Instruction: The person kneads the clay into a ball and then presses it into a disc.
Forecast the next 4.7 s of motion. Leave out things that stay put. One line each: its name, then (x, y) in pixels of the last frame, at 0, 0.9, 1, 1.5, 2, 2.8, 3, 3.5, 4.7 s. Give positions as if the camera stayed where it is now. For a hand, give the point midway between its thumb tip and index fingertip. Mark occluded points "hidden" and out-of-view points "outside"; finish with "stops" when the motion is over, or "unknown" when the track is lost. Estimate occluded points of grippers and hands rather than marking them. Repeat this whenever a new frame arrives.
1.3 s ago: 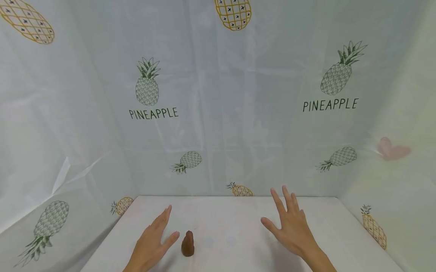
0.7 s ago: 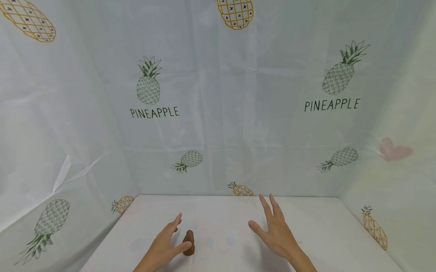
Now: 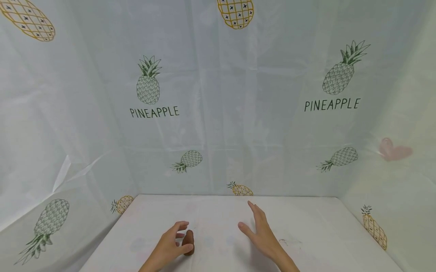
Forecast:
brown lump of clay: (189, 243) (190, 232) (192, 229) (206, 215) (223, 208) (245, 213) (248, 214) (252, 216) (246, 219)
left hand: (191, 239) (194, 233) (195, 229) (212, 214) (230, 211) (253, 216) (257, 218) (262, 221) (241, 197)
right hand: (246, 214) (246, 211) (247, 209) (252, 197) (261, 189) (260, 185) (261, 184) stops

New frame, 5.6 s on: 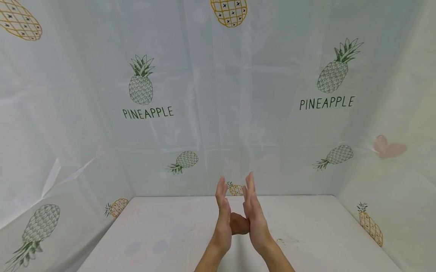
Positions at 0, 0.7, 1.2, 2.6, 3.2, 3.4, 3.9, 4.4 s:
brown lump of clay: (239, 224) (237, 231) (235, 233) (229, 236) (241, 233) (247, 235) (241, 233) (234, 233)
left hand: (222, 190) (223, 194) (220, 193) (212, 190) (224, 193) (231, 198) (226, 197) (217, 193)
right hand: (255, 184) (247, 190) (244, 193) (234, 194) (252, 190) (261, 190) (252, 188) (238, 194)

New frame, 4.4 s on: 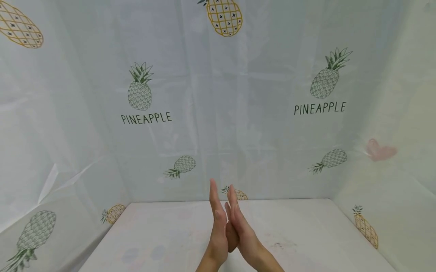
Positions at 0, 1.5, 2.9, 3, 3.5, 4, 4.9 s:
brown lump of clay: (232, 236) (243, 234) (231, 235) (231, 235) (247, 236) (245, 236) (236, 236)
left hand: (215, 196) (228, 201) (213, 196) (212, 196) (233, 205) (232, 204) (219, 198)
right hand: (235, 197) (259, 190) (243, 195) (243, 195) (267, 188) (255, 190) (252, 193)

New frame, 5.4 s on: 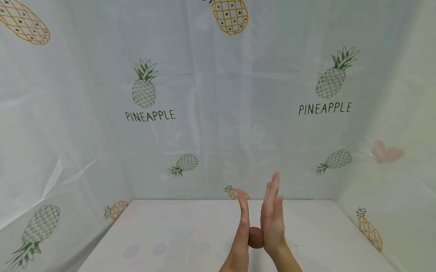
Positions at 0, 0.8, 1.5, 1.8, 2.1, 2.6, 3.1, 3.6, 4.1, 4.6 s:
brown lump of clay: (255, 237) (236, 238) (240, 237) (249, 237) (250, 236) (234, 237) (238, 234) (250, 234) (237, 234) (228, 234)
left hand: (241, 207) (221, 196) (226, 198) (236, 202) (236, 203) (220, 195) (222, 197) (235, 203) (225, 196) (212, 193)
right hand: (281, 184) (243, 195) (254, 192) (270, 188) (270, 187) (240, 195) (252, 192) (270, 188) (241, 194) (239, 196)

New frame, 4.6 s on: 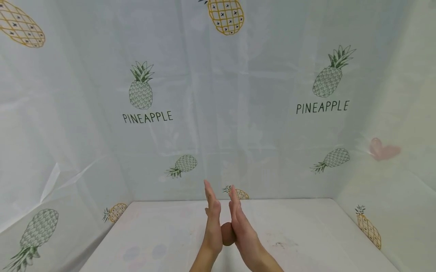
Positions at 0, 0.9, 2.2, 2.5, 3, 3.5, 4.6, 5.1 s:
brown lump of clay: (228, 234) (253, 236) (256, 236) (240, 236) (231, 236) (256, 237) (240, 236) (256, 237)
left hand: (211, 193) (242, 207) (243, 208) (227, 199) (212, 195) (242, 205) (225, 199) (243, 208)
right hand: (237, 196) (263, 186) (276, 184) (249, 192) (243, 194) (276, 183) (260, 190) (275, 183)

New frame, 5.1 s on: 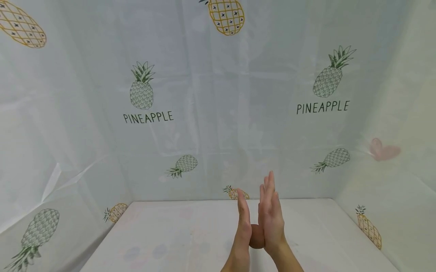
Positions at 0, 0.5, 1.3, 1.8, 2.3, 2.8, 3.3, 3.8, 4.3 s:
brown lump of clay: (257, 236) (239, 237) (246, 235) (247, 236) (230, 238) (245, 237) (256, 236) (234, 238) (243, 238)
left hand: (244, 207) (226, 199) (230, 201) (232, 202) (212, 194) (231, 200) (244, 207) (219, 195) (229, 201)
right hand: (276, 183) (245, 193) (262, 189) (257, 189) (239, 197) (259, 191) (271, 184) (239, 197) (255, 191)

